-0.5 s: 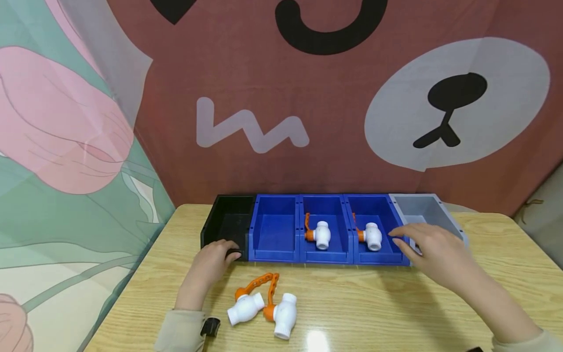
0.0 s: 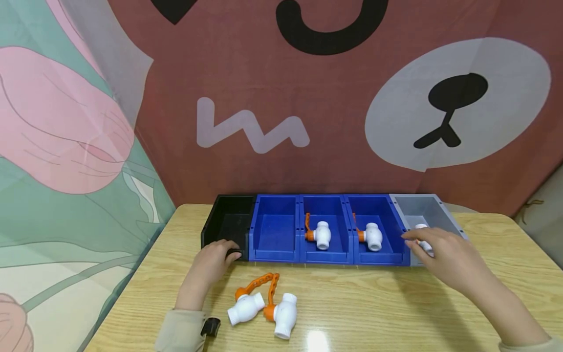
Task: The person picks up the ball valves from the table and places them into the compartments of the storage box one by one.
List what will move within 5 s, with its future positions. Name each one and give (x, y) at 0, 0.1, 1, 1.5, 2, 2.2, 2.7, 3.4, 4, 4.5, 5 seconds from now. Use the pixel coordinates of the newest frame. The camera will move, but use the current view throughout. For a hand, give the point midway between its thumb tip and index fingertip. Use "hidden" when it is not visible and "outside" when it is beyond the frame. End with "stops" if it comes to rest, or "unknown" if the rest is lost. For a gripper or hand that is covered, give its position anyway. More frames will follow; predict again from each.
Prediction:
left hand: (241, 254) (241, 254) (241, 254) (238, 247) (242, 247) (243, 245) (270, 262) (296, 297) (303, 311) (298, 319) (295, 318)
right hand: (408, 242) (409, 242) (423, 255) stops

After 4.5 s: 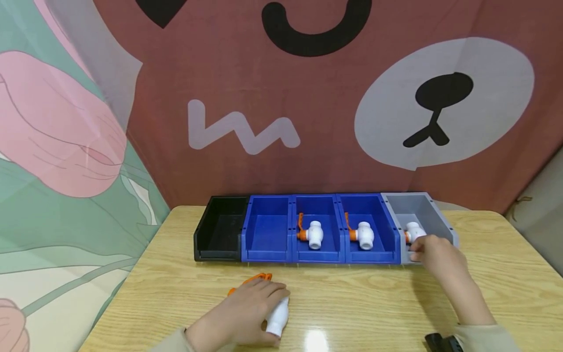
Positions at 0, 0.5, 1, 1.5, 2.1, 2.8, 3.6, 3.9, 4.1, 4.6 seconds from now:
white ball valve with orange handle: (277, 316) (277, 316) (277, 316) (280, 319) (274, 319) (263, 302) (256, 267) (259, 259) (262, 251) (269, 237)
left hand: (289, 318) (287, 317) (288, 318) (290, 323) (284, 322) (272, 304) (265, 270) (269, 261) (271, 253) (277, 238)

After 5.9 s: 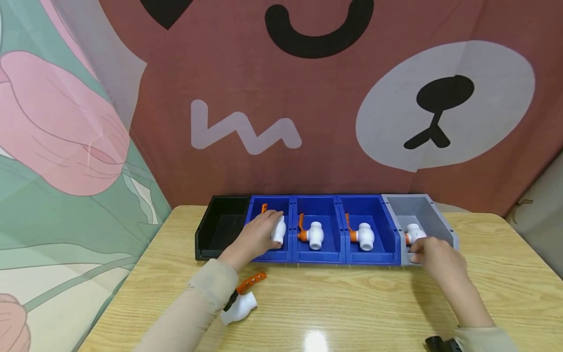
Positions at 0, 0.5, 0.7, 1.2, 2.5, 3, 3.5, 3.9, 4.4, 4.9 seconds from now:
left hand: (284, 229) (286, 231) (287, 233) (287, 235) (284, 236) (277, 237) (268, 247) (270, 267) (273, 285) (261, 304)

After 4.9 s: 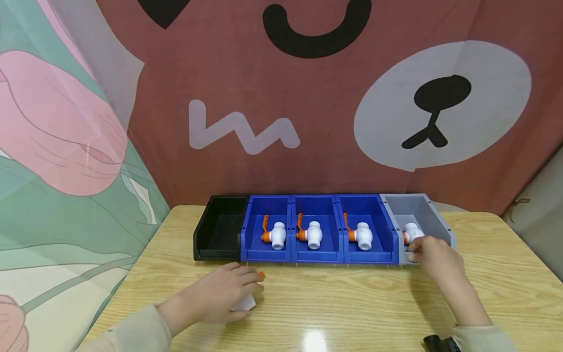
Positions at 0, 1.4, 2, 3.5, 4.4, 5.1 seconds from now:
white ball valve with orange handle: (240, 306) (238, 311) (236, 315) (207, 295) (205, 265) (208, 249)
left hand: (259, 304) (246, 315) (244, 322) (215, 294) (212, 264) (213, 250)

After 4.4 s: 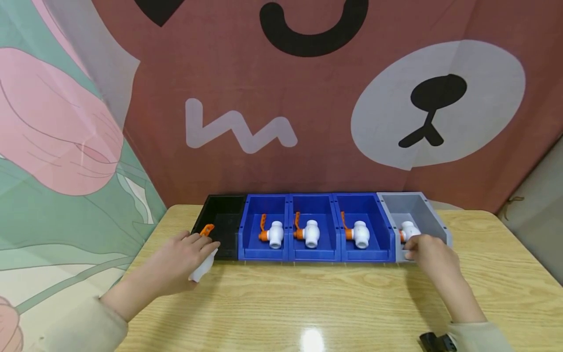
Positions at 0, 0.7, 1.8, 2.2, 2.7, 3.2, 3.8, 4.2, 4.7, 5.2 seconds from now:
white ball valve with orange handle: (202, 264) (206, 249) (219, 228) (222, 227) (225, 227) (226, 229) (225, 231) (226, 231) (228, 230) hidden
left hand: (209, 263) (210, 250) (225, 232) (228, 230) (231, 230) stops

